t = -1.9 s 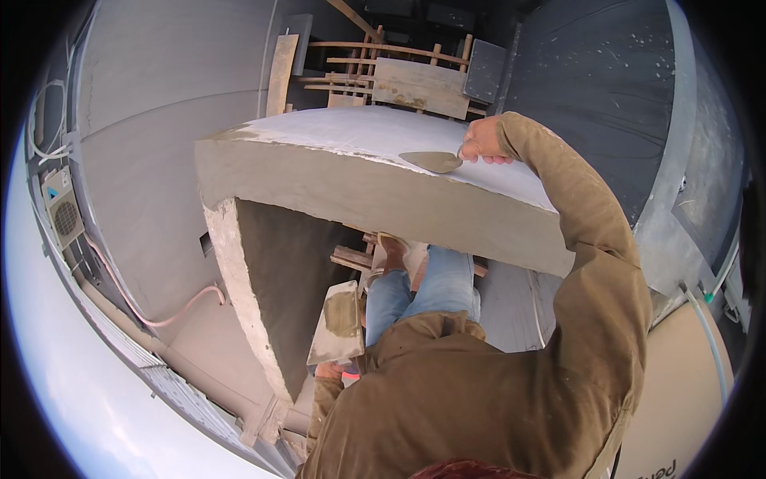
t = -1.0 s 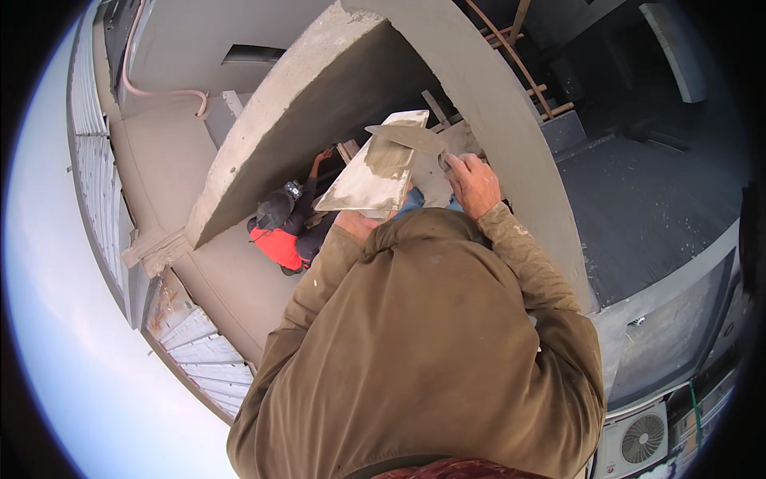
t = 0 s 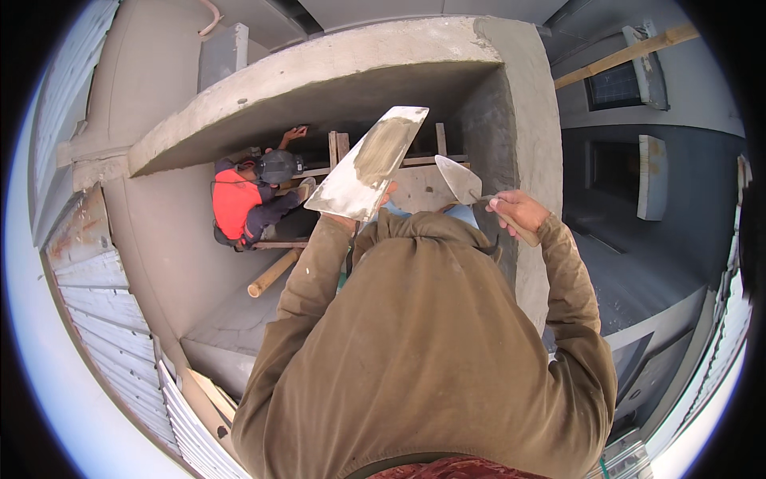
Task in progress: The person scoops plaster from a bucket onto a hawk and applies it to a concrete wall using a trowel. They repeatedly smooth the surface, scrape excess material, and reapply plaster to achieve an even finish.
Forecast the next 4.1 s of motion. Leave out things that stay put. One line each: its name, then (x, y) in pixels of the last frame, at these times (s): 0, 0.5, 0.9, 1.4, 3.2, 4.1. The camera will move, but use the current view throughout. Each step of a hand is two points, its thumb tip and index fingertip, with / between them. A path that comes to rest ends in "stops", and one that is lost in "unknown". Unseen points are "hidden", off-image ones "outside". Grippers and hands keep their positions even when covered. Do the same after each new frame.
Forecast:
pointed trowel with wooden handle: (469, 189) (457, 143) (402, 188) (360, 201) (356, 199) hidden
rectangular plastering float: (369, 165) (354, 178) (348, 201) (370, 291) (327, 222) (342, 217)
left hand: (352, 160)/(382, 160) (345, 168)/(375, 171) (339, 206)/(356, 201) (364, 302)/(370, 291) (326, 223)/(326, 219) (347, 219)/(348, 217)
right hand: (494, 198)/(493, 210) (484, 172)/(486, 156) (427, 205)/(429, 191) (380, 216)/(379, 203) (377, 205)/(370, 199) (380, 194)/(383, 189)

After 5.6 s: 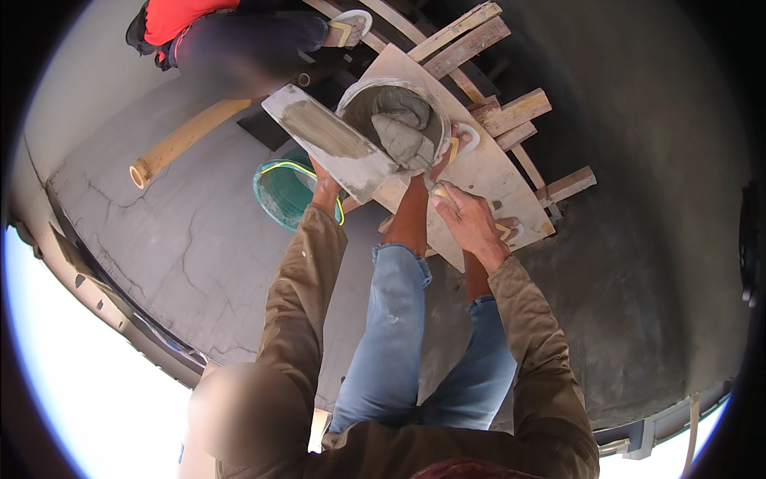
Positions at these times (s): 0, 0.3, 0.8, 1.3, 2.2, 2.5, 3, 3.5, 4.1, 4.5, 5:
pointed trowel with wooden handle: (413, 153) (403, 165) (457, 182) (450, 175) hidden hidden hidden hidden hidden hidden hidden
rectangular plastering float: (329, 141) (393, 134) (416, 133) (366, 177) (425, 255) (516, 405) outside (376, 464) (392, 458) (414, 469) outside
left hand: (326, 132)/(331, 119) (393, 139)/(401, 128) (393, 146)/(404, 132) (337, 187)/(347, 172) (409, 265)/(412, 236) (485, 401)/(513, 356) outside outside unknown
right hand: (437, 199)/(443, 184) (407, 259)/(425, 213) (480, 272)/(490, 237) (473, 207)/(475, 185) (473, 295)/(446, 273) (496, 449)/(494, 421) outside (367, 468)/(374, 460) (385, 463)/(384, 454) (407, 473)/(408, 464) outside/(455, 478)

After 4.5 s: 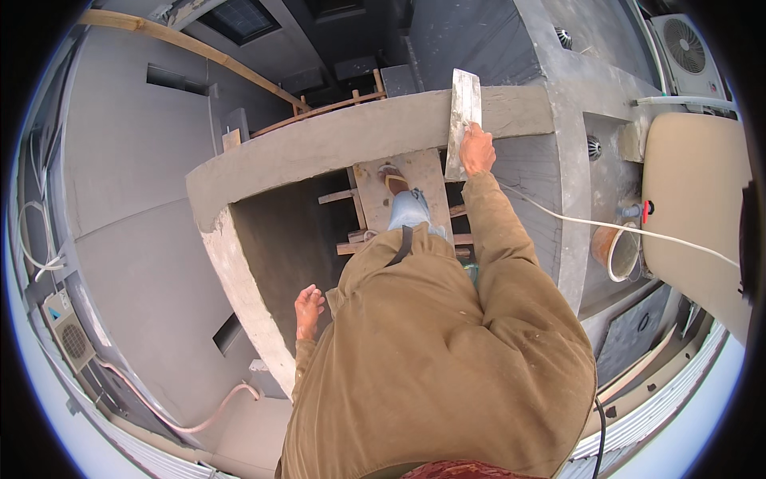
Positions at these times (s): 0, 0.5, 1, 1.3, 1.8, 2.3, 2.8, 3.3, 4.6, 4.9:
rectangular plastering float: (463, 125) (406, 127) (330, 145) (270, 172) (348, 137) (277, 165) (363, 132) (482, 122) (338, 151) (253, 189)
left hand: (318, 290)/(315, 286) (278, 278)/(275, 273) (237, 263)/(220, 272) unknown
right hand: (468, 129)/(472, 124) (409, 131)/(414, 124) (331, 152)/(335, 143) (278, 176)/(281, 169) (357, 150)/(356, 140) (282, 179)/(281, 167) (364, 143)/(367, 137) (484, 132)/(486, 122) (338, 155)/(355, 145) (254, 191)/(267, 184)

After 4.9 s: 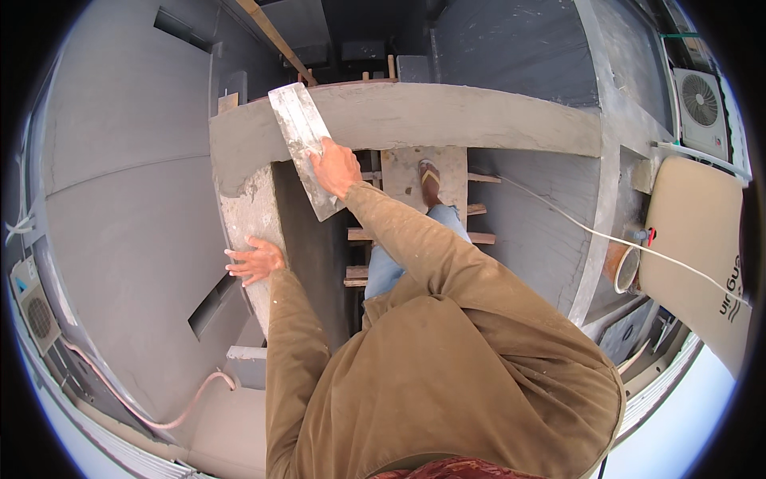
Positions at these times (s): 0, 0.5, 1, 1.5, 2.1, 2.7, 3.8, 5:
rectangular plastering float: (309, 150) (471, 127) (593, 147) (574, 141) (589, 153) (533, 131) (588, 148) (464, 115)
right hand: (313, 152)/(326, 147) (494, 125)/(467, 128) (603, 148)/(596, 152) (581, 144)/(585, 145) (597, 152)/(597, 156) (547, 135)/(549, 137) (595, 147)/(596, 150) (471, 113)/(477, 119)

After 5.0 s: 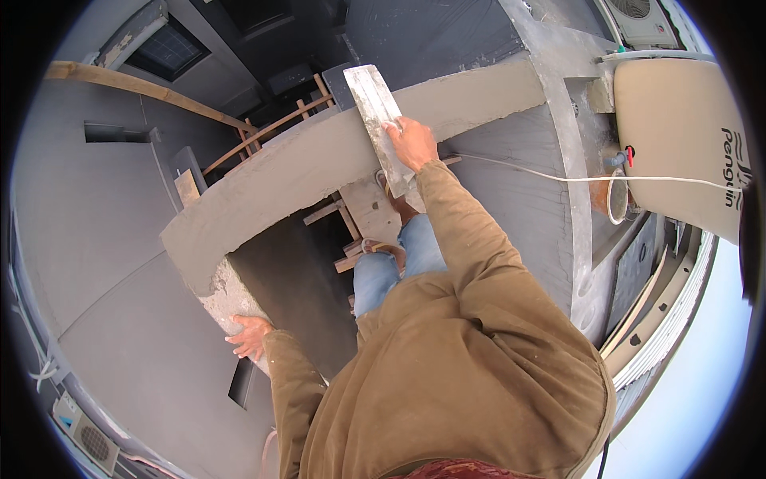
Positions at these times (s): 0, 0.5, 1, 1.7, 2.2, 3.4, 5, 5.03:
rectangular plastering float: (382, 128) (261, 197) (203, 222) (257, 181) (264, 175) (189, 273) (270, 201) (281, 193)
right hand: (387, 124)/(398, 125) (258, 199)/(276, 191) (201, 236)/(205, 222) (256, 198)/(263, 183) (264, 187)/(269, 180) (195, 272)/(199, 254) (274, 216)/(276, 209) (286, 209)/(288, 202)

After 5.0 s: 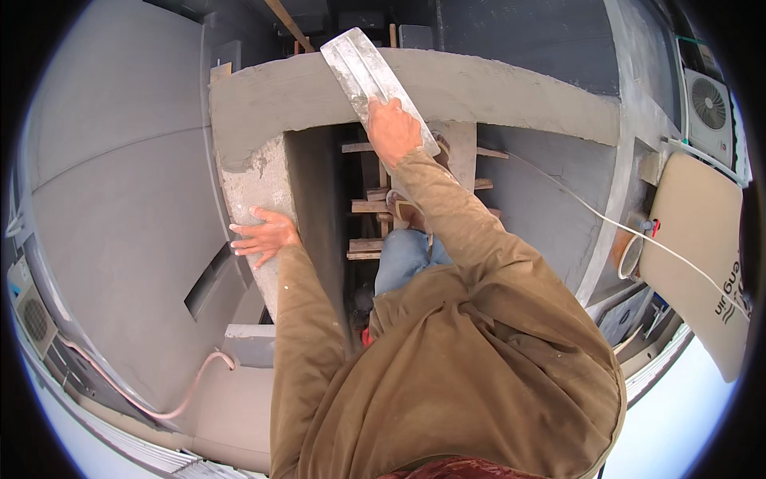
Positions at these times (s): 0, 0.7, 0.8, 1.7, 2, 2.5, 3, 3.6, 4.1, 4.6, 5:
rectangular plastering float: (378, 97) (581, 142) (572, 131) (217, 139) (412, 74) (604, 134) (612, 134) (581, 123) (528, 100) (377, 91) (241, 124)
left hand: (253, 207)/(232, 229) (245, 210)/(226, 230) (246, 212)/(227, 232) (253, 208)/(233, 227) (251, 208)/(231, 229) (236, 216)/(219, 235) (229, 225)/(214, 240) (235, 224)/(218, 239) (246, 217)/(228, 235) (252, 210)/(233, 229) (248, 209)/(229, 229)
right hand: (378, 114)/(380, 109) (582, 141)/(583, 138) (576, 130)/(574, 127) (221, 139)/(227, 129) (417, 82)/(424, 75) (609, 131)/(604, 137) (615, 132)/(614, 136) (587, 121)/(587, 124) (531, 97)/(534, 103) (377, 90)/(394, 90) (253, 126)/(271, 118)

